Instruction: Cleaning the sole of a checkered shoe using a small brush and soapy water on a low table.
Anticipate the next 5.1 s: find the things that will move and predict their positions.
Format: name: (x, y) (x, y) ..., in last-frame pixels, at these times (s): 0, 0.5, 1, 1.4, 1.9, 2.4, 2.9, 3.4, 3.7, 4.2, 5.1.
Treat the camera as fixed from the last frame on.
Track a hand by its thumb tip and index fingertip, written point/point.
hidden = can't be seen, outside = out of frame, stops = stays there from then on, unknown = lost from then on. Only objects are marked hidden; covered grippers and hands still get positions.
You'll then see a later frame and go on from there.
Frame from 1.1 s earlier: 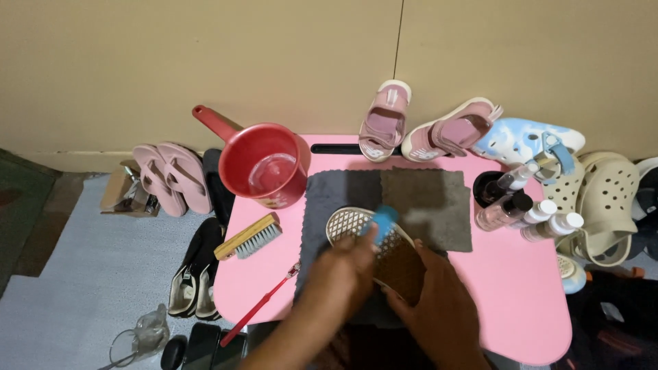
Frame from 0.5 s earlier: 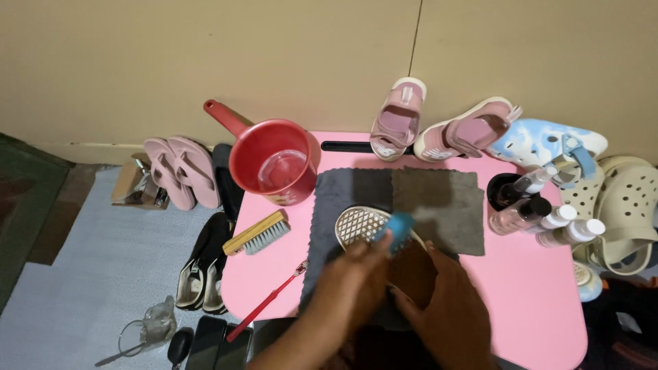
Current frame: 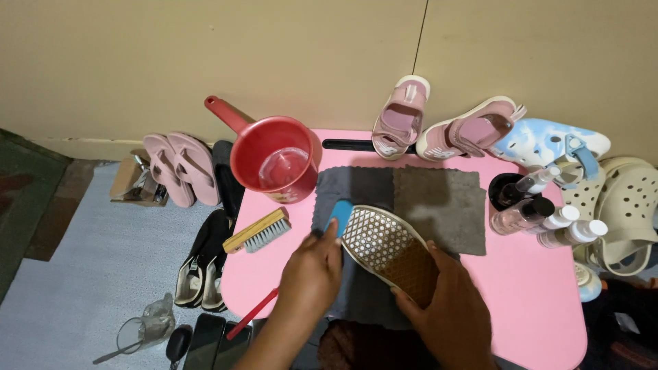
small blue brush: (339, 218) (340, 236) (350, 249) (368, 276) (359, 276) (335, 239) (364, 232) (375, 214) (376, 213) (383, 226) (279, 158)
left hand: (338, 248)/(338, 220) (337, 271)/(336, 242) (348, 284)/(345, 254) (357, 311)/(357, 279) (351, 310)/(349, 275) (337, 276)/(333, 245) (356, 266)/(356, 234) (368, 254)/(373, 220) (372, 250)/(376, 218) (368, 264)/(383, 227) (260, 168)/(261, 170)

